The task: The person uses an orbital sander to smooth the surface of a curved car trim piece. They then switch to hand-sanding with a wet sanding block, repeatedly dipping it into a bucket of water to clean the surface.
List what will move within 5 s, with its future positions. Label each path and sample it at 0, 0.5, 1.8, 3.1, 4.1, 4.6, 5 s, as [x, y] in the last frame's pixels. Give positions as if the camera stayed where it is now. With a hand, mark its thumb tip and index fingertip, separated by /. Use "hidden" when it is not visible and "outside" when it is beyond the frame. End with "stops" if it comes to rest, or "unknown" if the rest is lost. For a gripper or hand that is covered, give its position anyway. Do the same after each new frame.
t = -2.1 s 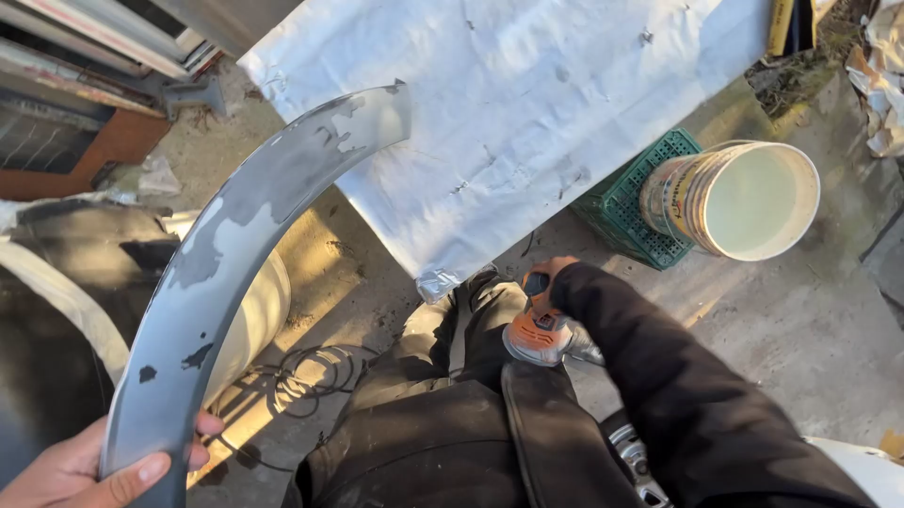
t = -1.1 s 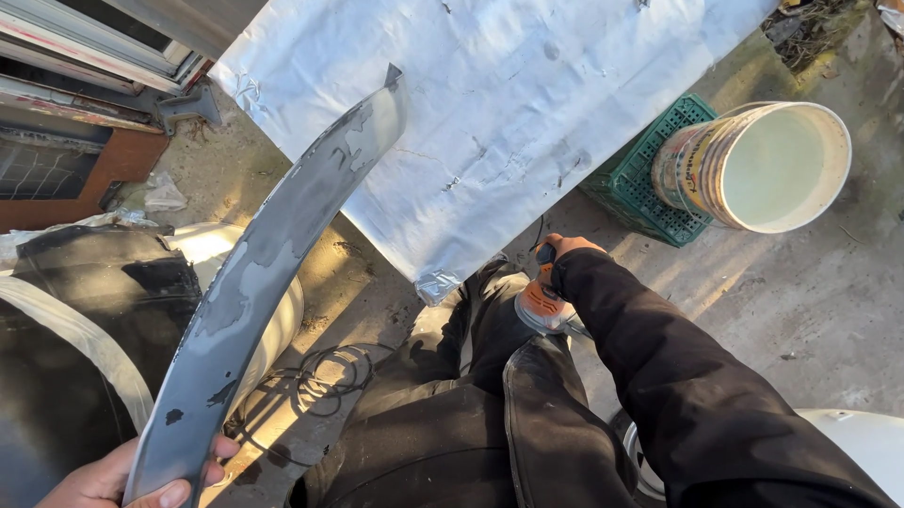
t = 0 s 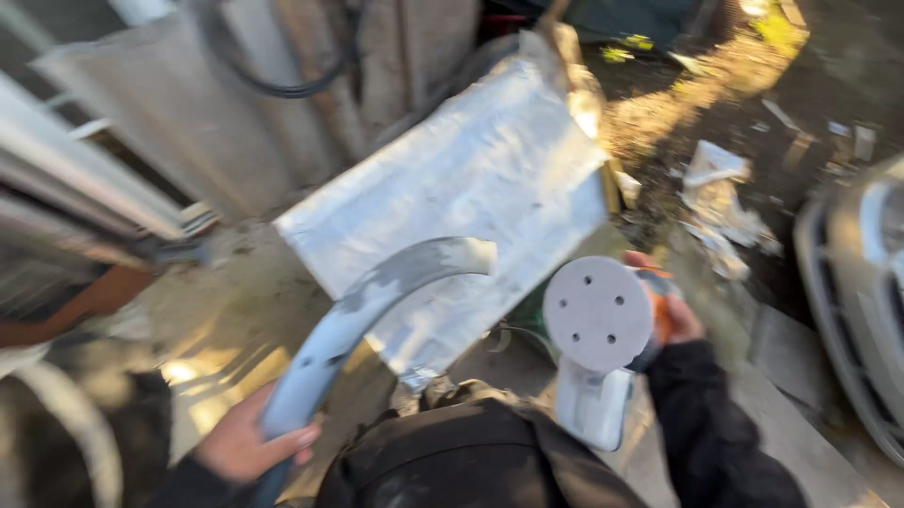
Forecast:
curved gray car trim piece: [318, 360] [316, 394] [318, 392] [320, 386] stops
orange and black orbital sander: [616, 317] [513, 314] [393, 365] [384, 343] [390, 336] [405, 310] [398, 325]
left hand: [310, 435]/[310, 397] [317, 430]/[319, 362] [318, 429]/[334, 355] [323, 422]/[335, 350] [324, 422]/[332, 350] [321, 422]/[325, 353] [320, 424]/[324, 350]
right hand: [672, 299]/[633, 257] [542, 315]/[565, 257] [418, 377]/[414, 322] [401, 366]/[400, 270] [404, 356]/[413, 262] [412, 334]/[430, 244] [408, 344]/[420, 250]

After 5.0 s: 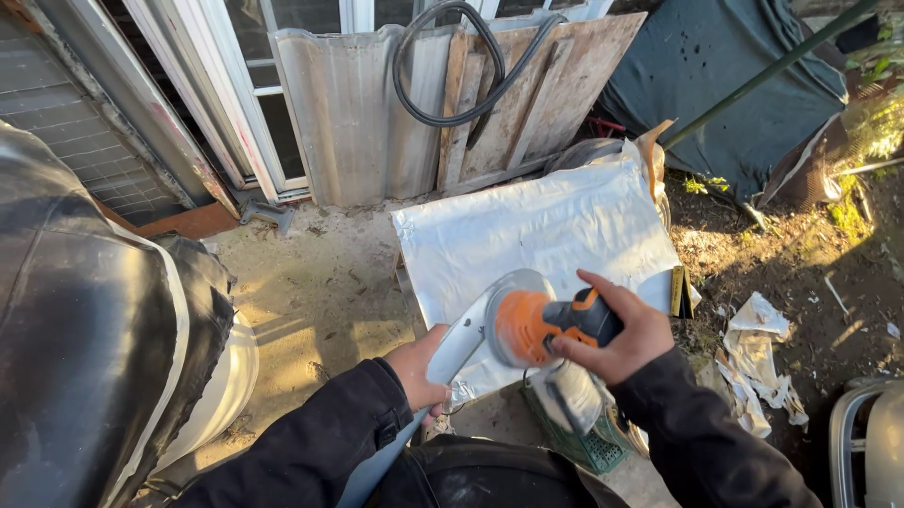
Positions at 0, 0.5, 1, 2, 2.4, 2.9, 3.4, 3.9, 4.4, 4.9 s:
orange and black orbital sander: [549, 326] [545, 321] [544, 314] [533, 326] [544, 315] [536, 328] [538, 337] [539, 337] [530, 339] [535, 333]
right hand: [558, 344]/[586, 270] [554, 346]/[574, 267] [550, 340]/[568, 258] [547, 342]/[566, 260] [555, 340]/[571, 255] [547, 351]/[552, 257] [548, 359]/[549, 264] [549, 362]/[549, 267] [548, 363]/[544, 269] [549, 358]/[542, 262]

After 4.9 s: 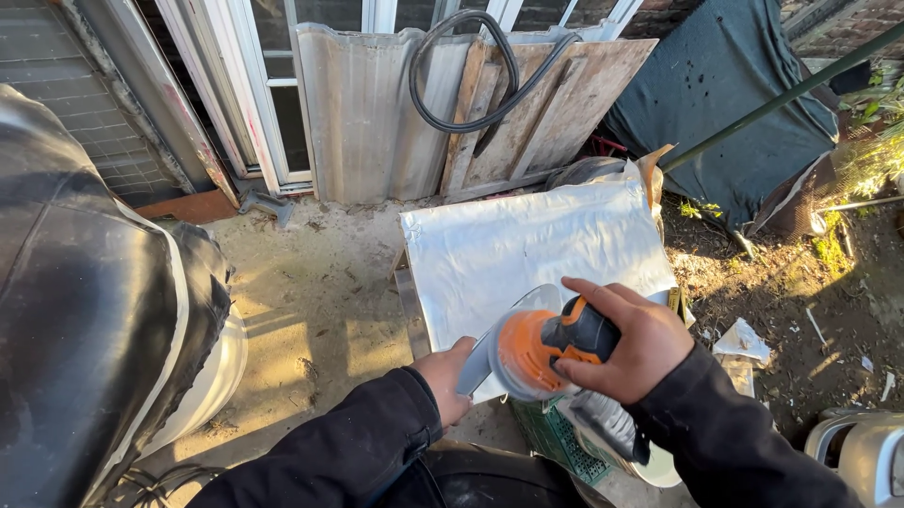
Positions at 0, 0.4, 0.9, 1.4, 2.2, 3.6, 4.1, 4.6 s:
curved gray car trim piece: [472, 374] [472, 371] [474, 366] [471, 365] [468, 358] stops
orange and black orbital sander: [552, 344] [550, 347] [562, 352] [563, 340] [567, 345] [576, 333] [561, 331] [556, 332]
right hand: [565, 370]/[564, 276] [566, 370]/[567, 278] [569, 378]/[573, 286] [571, 368]/[581, 284] [573, 365]/[598, 289] [581, 361]/[597, 281] [571, 359]/[588, 278] [566, 349]/[594, 276]

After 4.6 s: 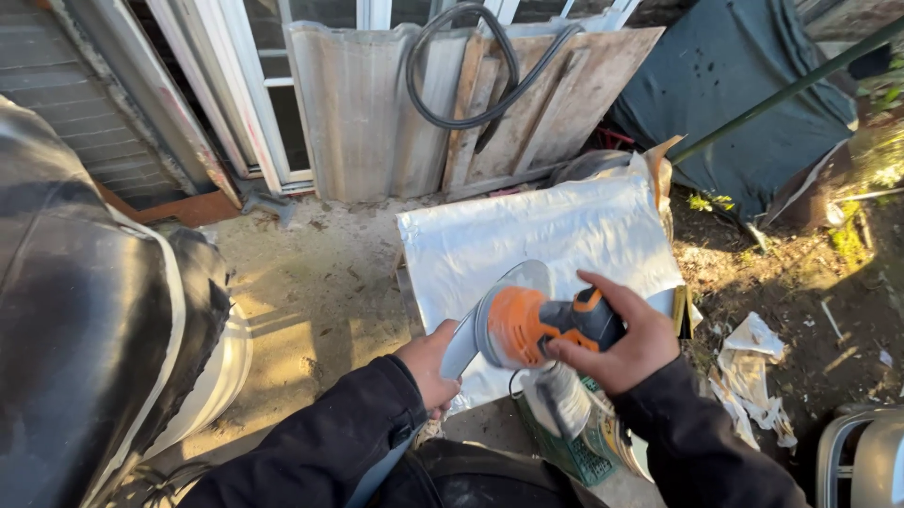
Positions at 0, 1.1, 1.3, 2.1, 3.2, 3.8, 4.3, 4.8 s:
curved gray car trim piece: [458, 354] [455, 365] stops
orange and black orbital sander: [544, 329] [546, 364] [552, 350] [567, 327] [565, 321] [561, 319] [554, 320] [568, 320]
left hand: [453, 385]/[460, 330] [445, 402]/[465, 337] [443, 418]/[459, 347] stops
right hand: [554, 346]/[581, 270] [558, 387]/[581, 306] [566, 377]/[590, 301] [573, 347]/[601, 279] [573, 339]/[593, 272] [566, 342]/[587, 268] [562, 337]/[583, 266] [575, 337]/[597, 270]

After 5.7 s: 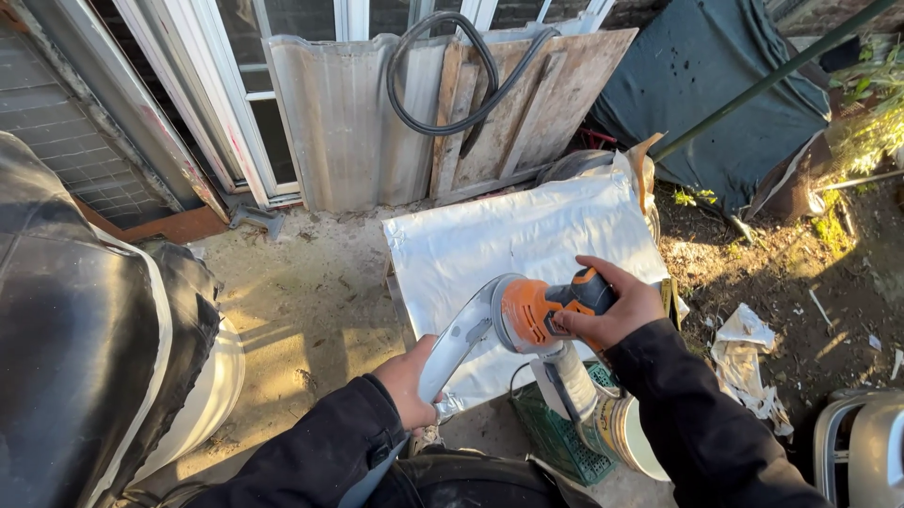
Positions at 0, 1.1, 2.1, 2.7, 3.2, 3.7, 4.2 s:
orange and black orbital sander: [549, 310] [539, 308] [519, 327] [523, 321] [540, 305] [548, 303] [535, 313]
right hand: [559, 323]/[576, 261] [552, 319]/[569, 255] [527, 348]/[542, 270] [530, 345]/[546, 268] [546, 319]/[566, 254] [558, 312]/[580, 239] [542, 335]/[558, 244]

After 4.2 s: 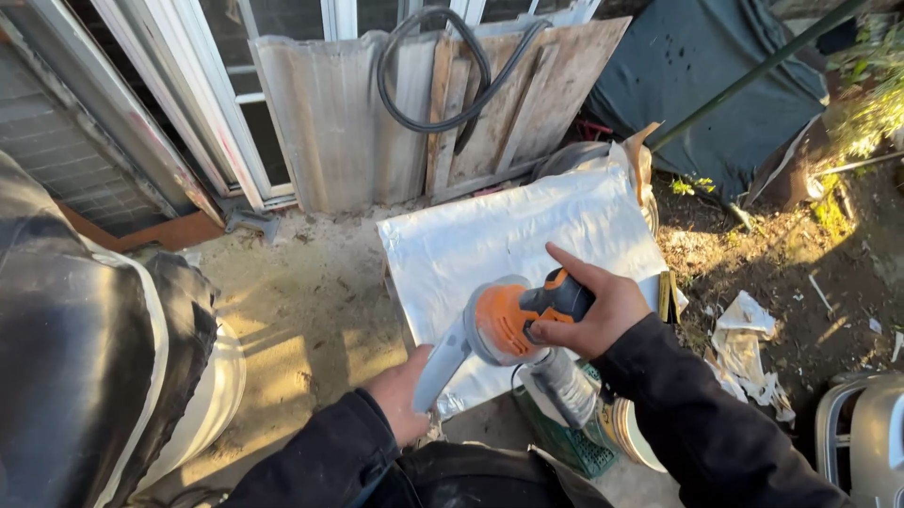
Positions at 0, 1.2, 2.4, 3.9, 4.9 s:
curved gray car trim piece: [436, 375] [438, 372] [443, 373] [444, 375] [412, 385]
orange and black orbital sander: [528, 316] [536, 302] [544, 307] [536, 322] [627, 489]
left hand: [423, 416]/[439, 352] [429, 414]/[433, 350] [431, 417]/[442, 353] [426, 419]/[442, 351] [417, 435]/[404, 368]
right hand: [536, 338]/[550, 246] [546, 313]/[563, 233] [555, 320]/[574, 241] [549, 339]/[565, 258] [632, 488]/[654, 456]

